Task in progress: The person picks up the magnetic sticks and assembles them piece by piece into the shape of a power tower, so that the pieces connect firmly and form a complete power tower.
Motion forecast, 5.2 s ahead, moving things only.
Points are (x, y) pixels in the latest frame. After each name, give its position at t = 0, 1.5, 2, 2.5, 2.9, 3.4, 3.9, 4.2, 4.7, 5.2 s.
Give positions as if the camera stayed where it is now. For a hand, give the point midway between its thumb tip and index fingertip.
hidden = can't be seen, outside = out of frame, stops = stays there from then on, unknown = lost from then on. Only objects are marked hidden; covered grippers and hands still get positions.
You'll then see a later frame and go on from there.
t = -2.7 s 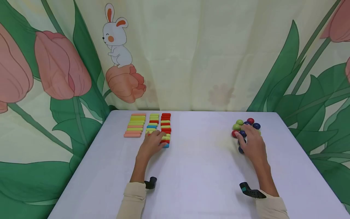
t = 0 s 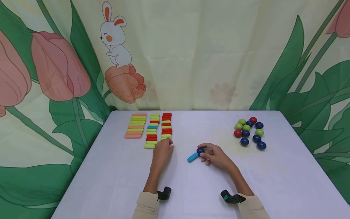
short light blue magnetic stick: (192, 158) (195, 159) (196, 158) (198, 156) (198, 156) (189, 160) (187, 156) (187, 153) (188, 154) (189, 155)
dark blue magnetic ball: (201, 151) (192, 148) (191, 148) (190, 148) (191, 147) (181, 154) (179, 155) (178, 153) (179, 154) (179, 157)
short red magnetic stick: hidden (183, 152) (186, 153) (186, 157) (187, 158) (178, 166) (182, 168) stops
dark blue magnetic ball: (244, 142) (244, 142) (244, 142) (244, 142) (244, 142) (244, 143) (231, 148) (214, 151) (196, 151) (198, 153)
left hand: (176, 147) (184, 156) (187, 157) (187, 153) (194, 155) (189, 159) (188, 159) (188, 156) (189, 156) (186, 153)
right hand: (201, 152) (194, 148) (194, 148) (198, 145) (229, 136) (245, 143) (231, 148) (215, 151) (198, 151) (198, 154)

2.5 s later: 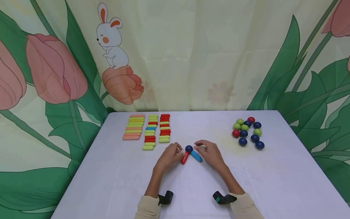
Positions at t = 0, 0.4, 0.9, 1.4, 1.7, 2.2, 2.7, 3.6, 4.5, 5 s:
short light blue magnetic stick: (196, 156) (196, 157) (188, 161) (186, 157) (185, 153) (187, 155) (187, 156) (198, 145) stops
dark blue magnetic ball: (189, 148) (190, 148) (179, 155) (177, 156) (177, 154) (177, 155) (178, 158) (190, 139) stops
short red magnetic stick: (185, 158) (185, 159) (177, 168) (180, 169) (183, 167) (183, 168) (182, 167) (187, 148) (188, 148) (188, 145)
dark blue magnetic ball: (243, 142) (243, 142) (242, 143) (229, 148) (213, 151) (195, 151) (197, 154) (206, 150) stops
short yellow-green magnetic stick: (164, 141) (164, 141) (164, 141) (164, 141) (164, 141) (164, 141) (164, 141) (166, 141) (175, 149) (195, 156)
left hand: (185, 154) (193, 156) (187, 160) (186, 160) (186, 157) (188, 157) (185, 154) (169, 143) (178, 152) (197, 158)
right hand: (197, 145) (227, 137) (244, 143) (229, 148) (213, 152) (196, 151) (196, 154) (206, 150) stops

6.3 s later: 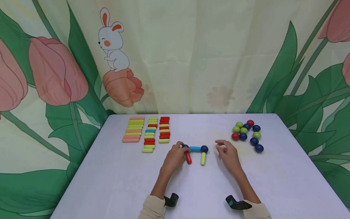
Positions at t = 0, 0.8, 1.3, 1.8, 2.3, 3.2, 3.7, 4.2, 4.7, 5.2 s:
short light blue magnetic stick: (195, 148) (188, 159) (188, 162) (189, 166) (189, 167) (189, 169) (189, 169) (190, 169) (192, 167) (196, 166)
dark blue magnetic ball: (185, 147) (191, 167) (193, 170) (196, 173) (196, 175) (197, 176) (198, 176) (199, 176) (202, 171) (206, 167)
short red magnetic stick: (188, 158) (198, 161) (199, 162) (200, 165) (200, 165) (200, 166) (200, 169) (200, 166) (200, 160) (201, 157)
dark blue magnetic ball: (204, 149) (183, 149) (183, 151) hidden hidden hidden hidden hidden (184, 163) (186, 166)
short yellow-green magnetic stick: (203, 159) (191, 148) (190, 150) (190, 153) (189, 153) (189, 155) (189, 155) (190, 154) (189, 153) (192, 155)
dark blue magnetic ball: (259, 148) (260, 148) (264, 150) (231, 144) (202, 147) (196, 150) stops
left hand: (190, 156) (194, 163) (190, 152) (191, 156) (191, 155) (192, 157) (191, 158) (192, 156) (191, 155) (194, 157)
right hand: (219, 144) (264, 147) (266, 148) (230, 143) (203, 147) (206, 158) (203, 166) (203, 166) (202, 160) (201, 155)

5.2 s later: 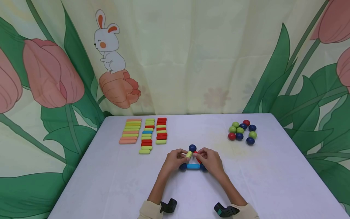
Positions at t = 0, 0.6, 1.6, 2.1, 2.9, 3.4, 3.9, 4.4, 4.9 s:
short light blue magnetic stick: (193, 166) (193, 164) (193, 163) (193, 162) (193, 161) (193, 161) (193, 160) (193, 158) (193, 154)
dark blue magnetic ball: (203, 167) (202, 165) (204, 163) (204, 162) (204, 161) (204, 161) (204, 160) (204, 157) (204, 153)
short red magnetic stick: (198, 158) (197, 155) (197, 155) (197, 154) (197, 153) (197, 153) (197, 152) (197, 150) (197, 146)
dark blue magnetic ball: (183, 167) (183, 165) (183, 164) (183, 163) (183, 162) (183, 161) (183, 160) (184, 157) (184, 154)
short yellow-green magnetic stick: (189, 155) (188, 154) (187, 156) (187, 154) (187, 153) (187, 153) (187, 152) (188, 149) (189, 146)
dark blue magnetic ball: (192, 148) (191, 148) (191, 147) (191, 146) (192, 145) (192, 145) (192, 144) (192, 142) (192, 139)
short yellow-green magnetic stick: (144, 151) (144, 151) (146, 154) (165, 156) (191, 139) (191, 139) (192, 139) (192, 136) (192, 134)
short yellow-green magnetic stick: (161, 142) (161, 142) (161, 142) (161, 142) (161, 142) (161, 142) (162, 143) (163, 145) (170, 144)
left hand: (191, 157) (189, 156) (149, 155) (168, 158) (194, 140) (194, 139) (169, 141) (164, 146) (173, 147)

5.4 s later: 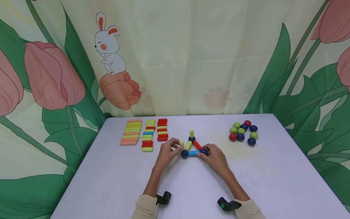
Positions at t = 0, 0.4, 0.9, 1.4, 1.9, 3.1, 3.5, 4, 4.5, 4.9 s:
short light blue magnetic stick: (194, 153) (194, 153) (193, 151) (193, 150) (191, 148) (189, 144) stops
dark blue magnetic ball: (204, 152) (204, 152) (204, 153) (201, 155) (196, 156) (188, 157) (186, 156) (184, 155) stops
short red magnetic stick: (197, 145) (197, 145) (199, 145) (202, 147) (201, 149) (196, 152) (196, 153) stops
dark blue magnetic ball: (184, 154) (184, 154) (184, 151) (186, 144) (187, 141) (189, 139) stops
short yellow-green magnetic stick: (189, 145) (189, 145) (190, 144) (195, 142) (196, 142) (197, 144) stops
dark blue magnetic ball: (192, 139) (192, 139) (195, 138) (203, 140) (205, 143) (205, 149) (205, 150) (203, 153) stops
short yellow-green magnetic stick: (191, 133) (192, 133) (196, 133) (203, 134) (207, 137) (206, 143) (206, 145) (205, 147) stops
short yellow-green magnetic stick: (182, 145) (183, 147) (183, 144) (186, 138) (188, 135) (190, 134) stops
short yellow-green magnetic stick: (147, 149) (147, 149) (147, 149) (149, 150) (151, 153) (188, 149) (187, 149) stops
red magnetic ball: (232, 137) (232, 137) (232, 137) (232, 137) (232, 137) (232, 137) (232, 137) (232, 137) (229, 139) (222, 141)
left hand: (184, 146) (186, 147) (174, 147) (153, 152) (152, 155) (191, 150) (190, 154) stops
right hand: (202, 152) (202, 152) (202, 150) (198, 153) (207, 145) (205, 149) (205, 151) (218, 145) (230, 138) (223, 140)

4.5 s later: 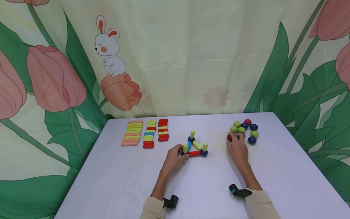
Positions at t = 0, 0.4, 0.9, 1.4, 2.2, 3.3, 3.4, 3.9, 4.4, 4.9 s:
short light blue magnetic stick: (189, 145) (189, 145) (189, 146) (189, 146) (189, 146) (189, 147) (190, 147) (191, 152) stops
dark blue magnetic ball: (184, 154) (184, 154) (183, 154) (183, 154) (185, 154) (191, 160) (191, 160) (195, 163) stops
short red magnetic stick: (195, 153) (194, 153) (194, 153) (194, 154) (194, 154) (199, 155) (199, 154) (202, 155) stops
short yellow-green magnetic stick: (185, 148) (185, 148) (185, 148) (185, 148) (185, 149) (191, 153) (191, 153) (196, 155) stops
red magnetic ball: (230, 138) (223, 140) (210, 131) (195, 128) (193, 128) (190, 130) stops
dark blue magnetic ball: (242, 135) (242, 135) (242, 135) (242, 135) (242, 135) (234, 139) (233, 139) (226, 139) (214, 134) (210, 137)
left hand: (189, 153) (189, 153) (189, 153) (189, 153) (190, 154) (193, 160) (192, 159) (192, 160) (190, 155) (188, 145)
right hand: (231, 137) (224, 139) (210, 130) (196, 127) (210, 126) (236, 137) (236, 138) (227, 138) (215, 134) (210, 136)

